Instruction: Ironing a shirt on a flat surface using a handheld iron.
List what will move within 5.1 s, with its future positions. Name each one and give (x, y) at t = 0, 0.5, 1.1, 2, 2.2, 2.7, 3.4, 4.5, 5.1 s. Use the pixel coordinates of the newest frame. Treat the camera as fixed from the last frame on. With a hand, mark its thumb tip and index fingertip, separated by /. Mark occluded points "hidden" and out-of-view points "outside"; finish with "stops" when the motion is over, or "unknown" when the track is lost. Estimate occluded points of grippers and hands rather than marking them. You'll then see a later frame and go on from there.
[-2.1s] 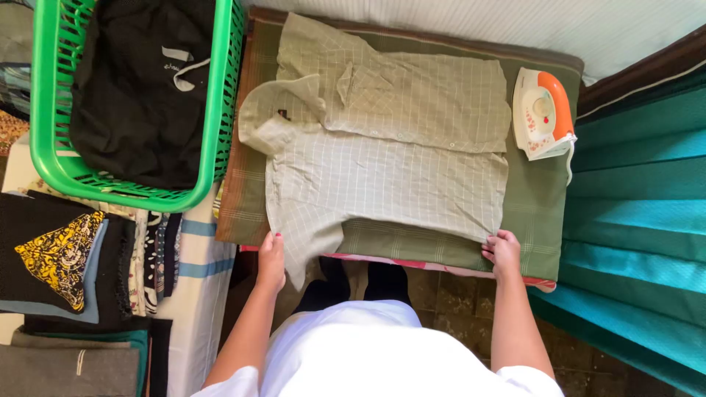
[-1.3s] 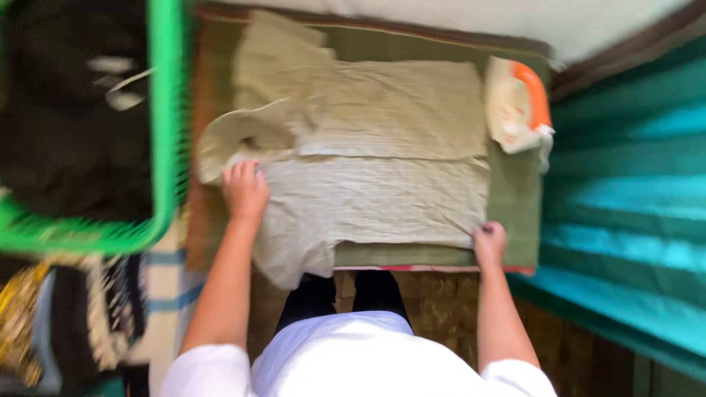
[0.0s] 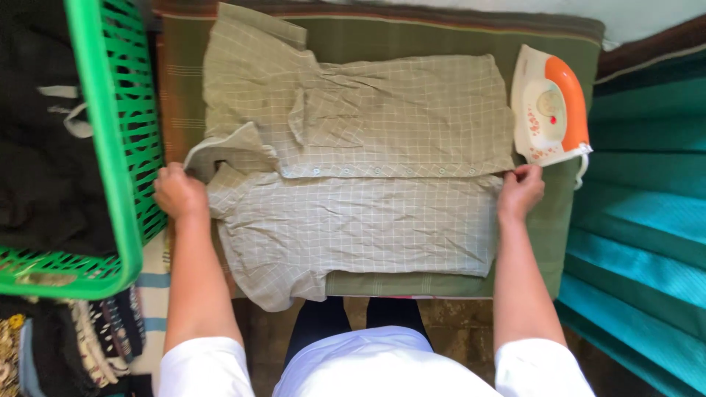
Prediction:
light green checked shirt: (353, 176) (343, 177) (335, 154) stops
white and orange iron: (550, 106) (550, 106) (550, 106) (544, 87) (538, 112) (375, 220) (261, 231) (246, 225) (222, 233)
left hand: (180, 174)/(182, 172) (230, 188)/(225, 169) (262, 200)/(259, 181) (278, 255)/(252, 245) (242, 247)/(207, 249) (222, 250)/(222, 257) (173, 224)/(152, 200) (233, 256)/(240, 254) (195, 255)/(185, 245)
right hand: (511, 174)/(517, 172) (485, 181)/(496, 184) (490, 188)/(494, 182) (553, 95)/(570, 81) (547, 122)/(567, 116) (397, 225)/(396, 213) (286, 236)/(275, 223) (269, 232)/(262, 218) (238, 240)/(229, 227)

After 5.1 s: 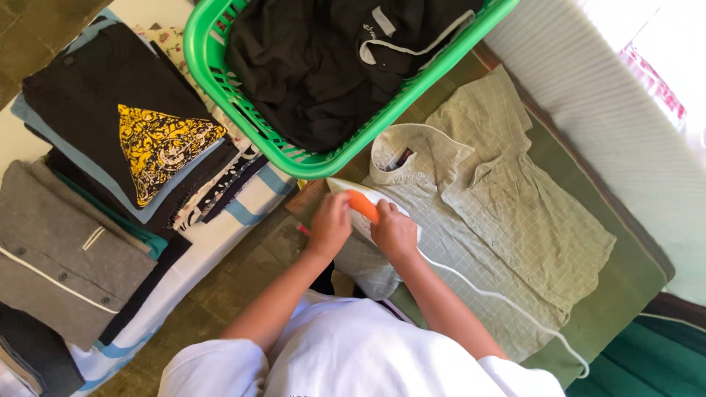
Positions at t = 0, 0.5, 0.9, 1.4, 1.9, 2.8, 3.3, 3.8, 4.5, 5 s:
white and orange iron: (370, 212) (388, 204) (384, 207) (378, 205) (429, 237) (441, 213) (424, 240) (404, 212) (390, 225) (443, 283)
left hand: (345, 209)/(348, 197) (386, 155)/(382, 156) (359, 190)/(369, 171) (339, 219)/(333, 221) (399, 181)/(410, 155) (385, 175)/(401, 167) (387, 175)/(402, 162) (346, 240)/(340, 243) (337, 239)/(337, 243) (340, 239)/(336, 242)
right hand: (374, 227)/(381, 214) (384, 221)/(396, 209) (379, 226)/(386, 209) (382, 225)/(388, 212) (430, 255)/(440, 246) (433, 214)/(446, 225) (417, 258)/(431, 253) (401, 229)/(410, 216) (391, 242)/(392, 223) (439, 296)/(447, 286)

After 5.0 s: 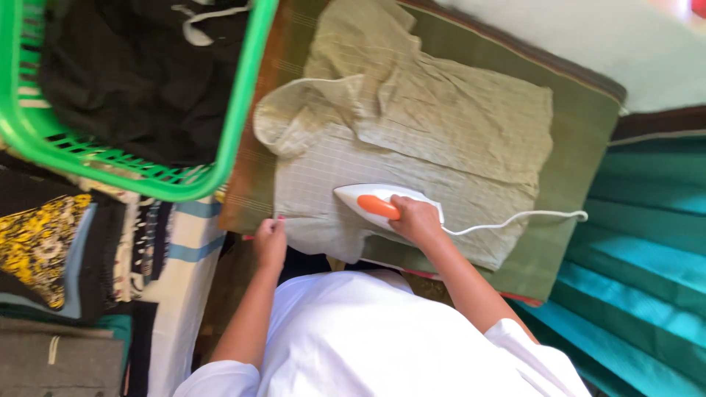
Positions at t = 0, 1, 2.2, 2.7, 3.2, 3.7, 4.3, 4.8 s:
white and orange iron: (386, 208) (451, 241) (419, 225) (424, 195) (512, 231) (533, 235) (536, 245) (530, 240)
left hand: (281, 222)/(282, 226) (344, 254)/(342, 253) (335, 259)/(332, 253) (340, 202)/(327, 175) (340, 202)/(328, 174) (340, 206)/(329, 177) (523, 198)/(550, 201) (508, 187)/(522, 184)
right hand: (392, 221)/(394, 207) (454, 252)/(459, 242) (420, 237)/(426, 228) (426, 203)/(434, 194) (518, 236)/(524, 237) (539, 239)/(546, 243) (538, 253)/(542, 255) (527, 252)/(536, 254)

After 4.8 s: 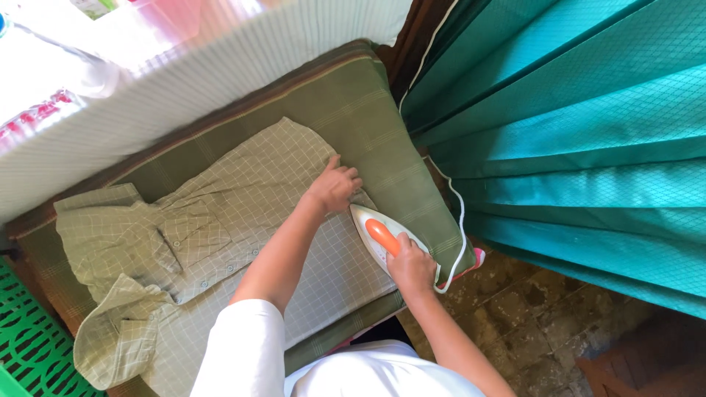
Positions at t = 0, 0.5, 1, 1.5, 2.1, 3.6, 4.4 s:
white and orange iron: (386, 240) (389, 242) (383, 223) (376, 222) (363, 197) (310, 257) (186, 327)
left hand: (346, 200)/(353, 188) (362, 193)/(363, 188) (345, 188)/(352, 173) (332, 196)/(330, 184) (278, 293)/(254, 278) (172, 361)/(167, 364) (177, 357)/(177, 359)
right hand: (391, 254)/(401, 247) (392, 254)/(402, 247) (384, 234)/(394, 228) (381, 233)/(389, 225) (366, 201)/(373, 192) (321, 261)/(318, 251) (201, 333)/(189, 325)

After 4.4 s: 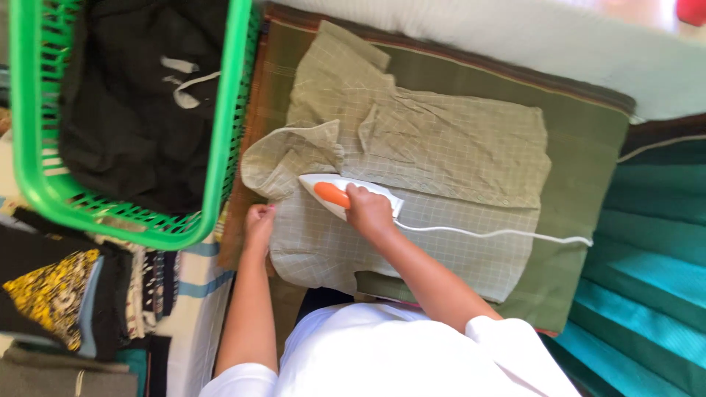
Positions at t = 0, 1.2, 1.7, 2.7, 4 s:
white and orange iron: (346, 196) (381, 212) (342, 196) (295, 214) (501, 263)
left hand: (274, 207)/(270, 208) (281, 215)/(278, 217) (277, 215)/(274, 217) (274, 250)/(279, 248) (278, 248)/(274, 248)
right hand: (351, 210)/(352, 197) (374, 225)/(384, 214) (324, 207)/(340, 203) (276, 238)/(282, 218) (512, 281)/(517, 268)

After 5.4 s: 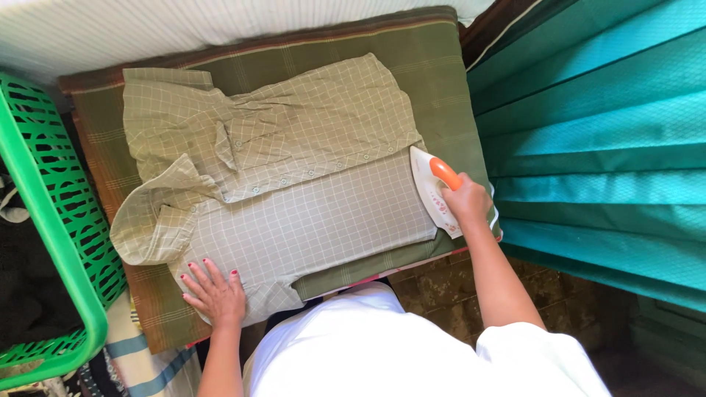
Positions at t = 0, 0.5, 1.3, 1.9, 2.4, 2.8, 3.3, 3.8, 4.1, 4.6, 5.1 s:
light green checked shirt: (281, 187) (281, 187) (296, 189) (290, 207) (289, 219) (298, 224) (295, 231) (293, 215) (296, 210) stops
white and orange iron: (441, 190) (457, 142) (449, 101) (449, 101) (449, 101) (449, 101) (449, 101) (449, 101) (449, 101) (449, 101) (439, 100)
left hand: (235, 273)/(208, 261) (220, 278)/(203, 269) (194, 291)/(194, 293) (169, 307)/(171, 309) (167, 275)/(168, 273) (185, 230)/(192, 235) (176, 252)/(162, 255) (259, 175)/(257, 148) (261, 147)/(265, 125) (239, 149)/(241, 132) (236, 135)/(240, 118)
right hand: (444, 190)/(452, 186) (466, 136)/(475, 132) (429, 225)/(438, 226) (440, 253)/(445, 250) (437, 231)/(444, 227) (429, 216)/(432, 211) (421, 207)/(418, 200) (387, 100)/(393, 96) (383, 101)/(382, 96) (385, 100)/(387, 93) (439, 101)/(451, 94)

